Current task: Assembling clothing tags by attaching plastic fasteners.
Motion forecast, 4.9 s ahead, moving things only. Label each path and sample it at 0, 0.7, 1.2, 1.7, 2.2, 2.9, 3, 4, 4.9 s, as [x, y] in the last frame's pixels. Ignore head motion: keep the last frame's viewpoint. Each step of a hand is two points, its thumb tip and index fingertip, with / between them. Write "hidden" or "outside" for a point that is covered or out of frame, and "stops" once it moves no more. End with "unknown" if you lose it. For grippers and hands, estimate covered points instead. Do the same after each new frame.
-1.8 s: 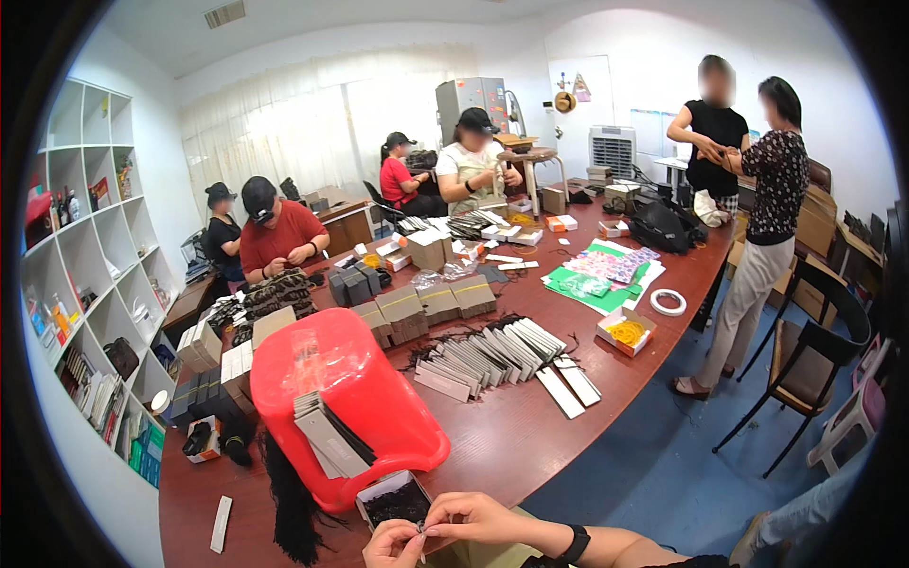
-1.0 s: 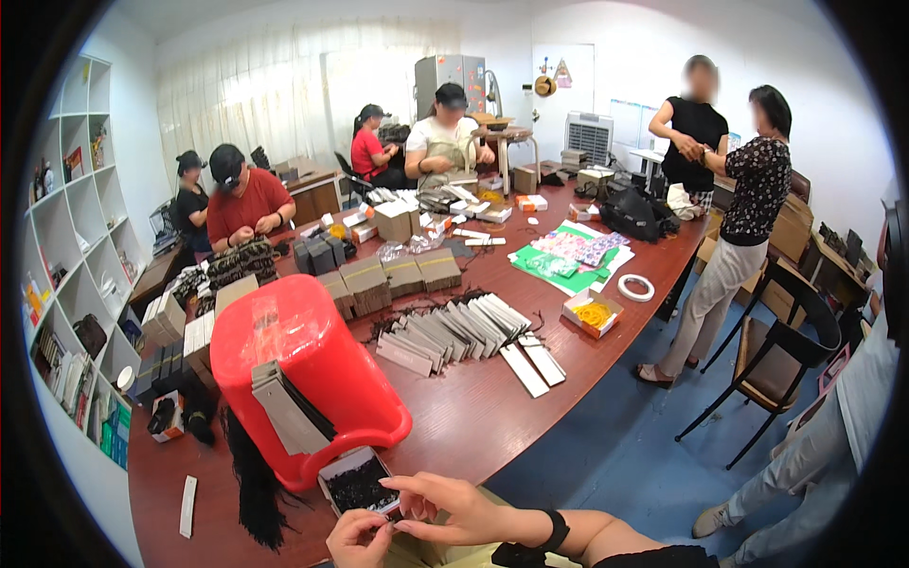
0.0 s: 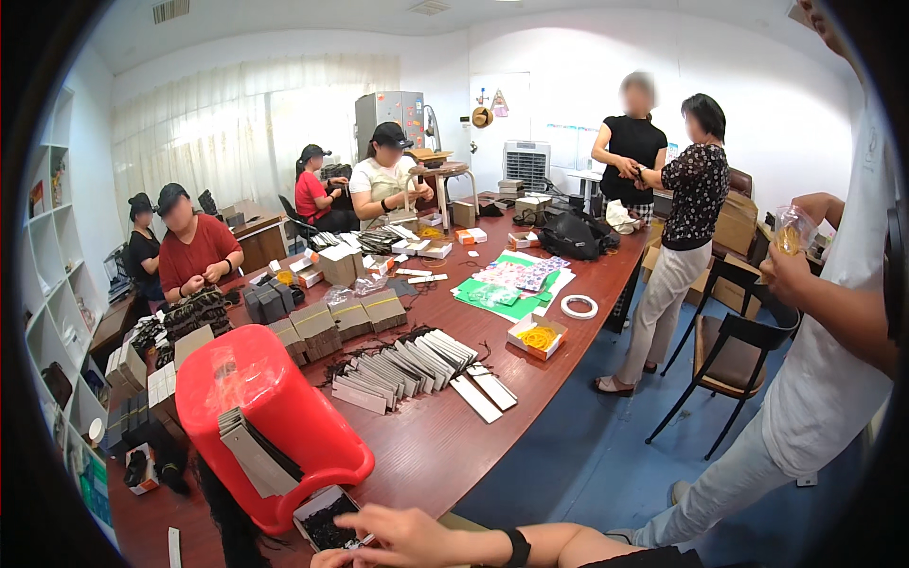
black cord fastener: hidden [349, 561] [347, 559] [354, 555] hidden hidden hidden [347, 546] [345, 542]
left hand: [358, 559]/[350, 555] [351, 565]/[344, 563] [353, 562]/[345, 556] [360, 562]/[344, 550] [348, 559]/[323, 544] [334, 554]/[323, 533] [334, 553]/[322, 532] [340, 556]/[314, 539] [340, 552]/[311, 542]
right hand: [360, 550]/[341, 516] [279, 274]/[309, 197] [353, 561]/[330, 537] [362, 560]/[360, 550] [361, 562]/[361, 554] [362, 559]/[353, 551] [362, 559]/[353, 549] [358, 544]/[348, 547] [356, 533]/[346, 533]

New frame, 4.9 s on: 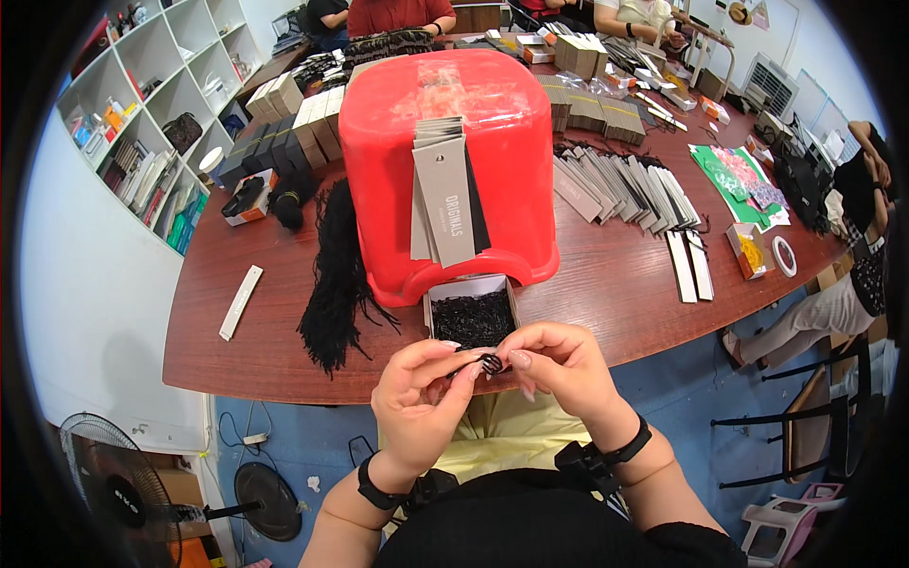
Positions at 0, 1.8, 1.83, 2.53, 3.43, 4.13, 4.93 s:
left hand: [473, 372]/[446, 346] [469, 375]/[460, 353] [468, 374]/[462, 353] [441, 364]/[438, 351] [477, 382]/[488, 345] [486, 378]/[495, 360] [475, 373]/[481, 357]
right hand: [512, 359]/[498, 351] [497, 365]/[487, 361] [497, 364]/[489, 361] [505, 366]/[502, 363] [508, 363]/[502, 366] [517, 365]/[512, 371] [507, 370]/[510, 359]

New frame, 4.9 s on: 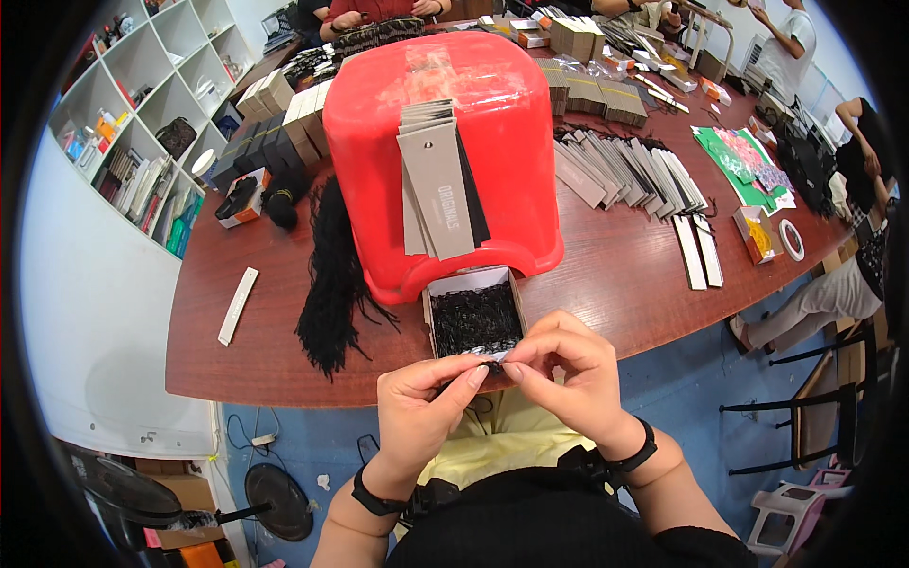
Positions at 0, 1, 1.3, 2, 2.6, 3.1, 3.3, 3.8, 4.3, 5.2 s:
black cord fastener: [493, 368] [485, 375] [488, 377] [478, 376] [476, 376] [478, 375] [478, 368] [482, 369] [486, 372] [503, 384]
left hand: [477, 375]/[483, 357] [473, 382]/[471, 365] [472, 387]/[471, 368] [469, 384]/[468, 360] [469, 381]/[468, 357] [463, 377]/[468, 356] [459, 369]/[472, 351] [461, 364]/[480, 352] [472, 376]/[484, 358] [490, 382]/[503, 367]
right hand: [512, 371]/[514, 360] [502, 394]/[500, 385] [504, 381]/[502, 369] [497, 383]/[489, 367] [494, 382]/[485, 370] [498, 378]/[492, 372] [497, 372]/[486, 362] [497, 364]/[481, 373] [497, 369]/[487, 369] [514, 387]/[502, 368]

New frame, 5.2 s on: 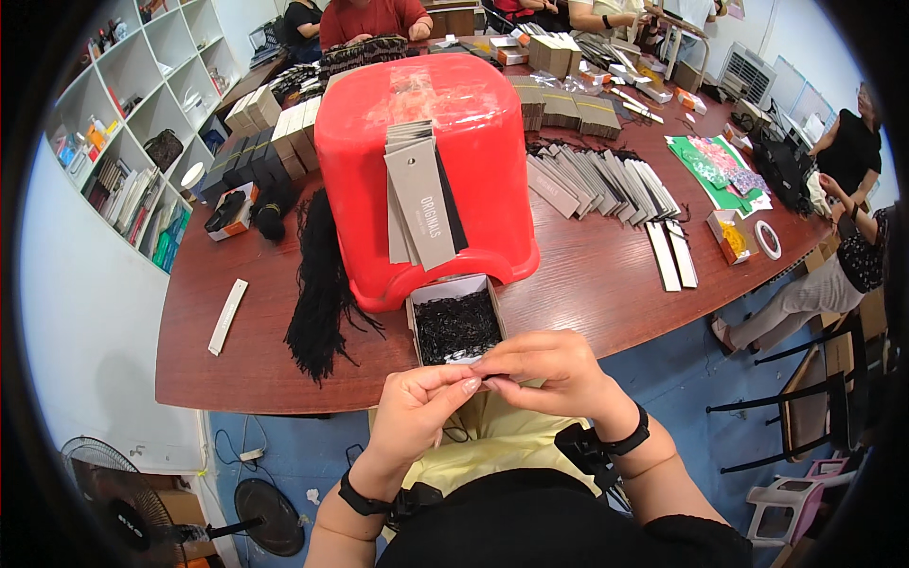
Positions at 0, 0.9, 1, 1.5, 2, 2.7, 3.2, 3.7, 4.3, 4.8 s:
black cord fastener: [486, 379] [494, 390] [501, 387] [486, 301] [470, 209] [498, 185] [442, 186] [441, 171] [484, 216] [477, 208]
grey ORIGINALS clothing tag: [420, 204] [420, 204] [420, 204] [420, 204] [428, 202] [424, 210] [419, 211] [417, 208] [424, 233] [434, 283]
left hand: [473, 378]/[485, 364] [461, 402]/[462, 394] [464, 399]/[464, 391] [493, 363]/[496, 348] [427, 255]/[415, 239] [432, 215]/[445, 218] [430, 221]/[437, 220] [431, 220]/[430, 224] [429, 260]/[428, 218] [437, 304]/[437, 263]
right hand: [496, 382]/[484, 363] [534, 383]/[527, 382] [535, 381]/[533, 380] [491, 367]/[471, 347] [475, 219]/[472, 213] [506, 201]/[493, 208] [463, 192]/[452, 209] [464, 180]/[454, 200] [486, 173]/[468, 220] [516, 136]/[499, 157]

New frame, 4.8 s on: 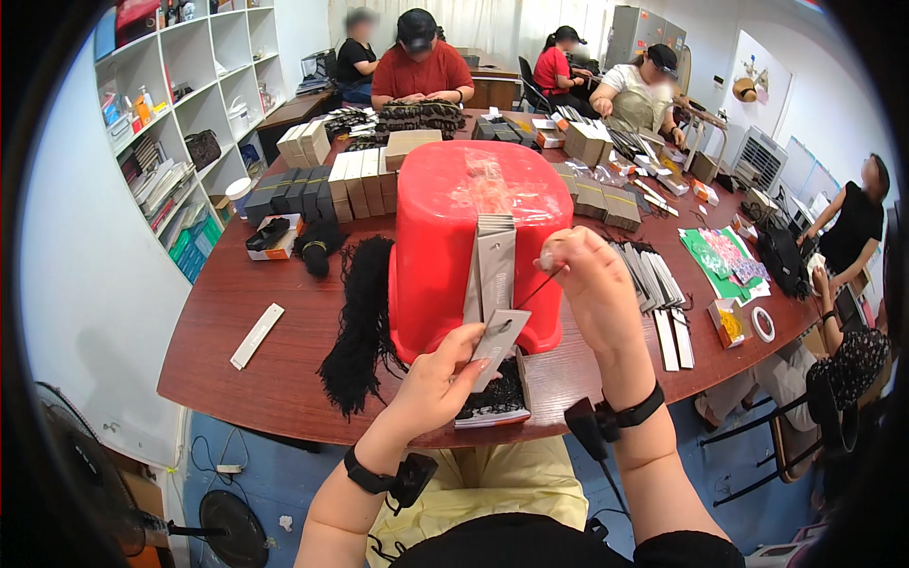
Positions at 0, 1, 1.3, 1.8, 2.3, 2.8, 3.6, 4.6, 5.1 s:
black cord fastener: [535, 293] [577, 358] hidden hidden hidden hidden hidden hidden hidden
grey ORIGINALS clothing tag: [494, 346] [534, 444] [525, 379] [663, 338] [673, 339] [673, 329] hidden [663, 418] [712, 303]
small stack of strung tags: [665, 339] [665, 339] [665, 339] [665, 339] [678, 337] [678, 328] [648, 422] [666, 412] [713, 303]
small stack of strung tags: [682, 339] [682, 339] [682, 339] [682, 339] [682, 339] [682, 329] [646, 413] [667, 407] [715, 302]
left hand: [480, 364]/[487, 331] [516, 446]/[526, 412] [520, 386]/[508, 352] [490, 405]/[490, 378] [473, 418]/[477, 393] [460, 418]/[464, 401] [604, 405]/[616, 374] [545, 437]/[551, 427] [530, 449]/[541, 420]
right hand: [574, 242]/[559, 256] [621, 306]/[624, 302] [535, 431]/[534, 425] [660, 358]/[671, 356] [661, 362]/[675, 362] [670, 349]/[684, 341] [666, 444]/[676, 427] [681, 428]/[676, 400] [710, 330]/[718, 313]

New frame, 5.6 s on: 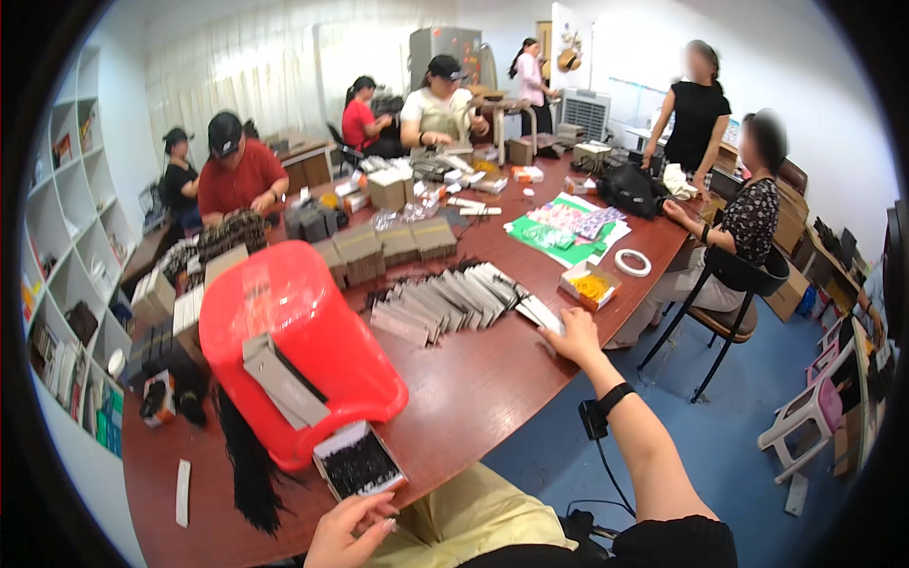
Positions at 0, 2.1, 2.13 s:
left hand: [390, 526]/[390, 498] [348, 544]/[349, 523] [346, 544]/[347, 523]

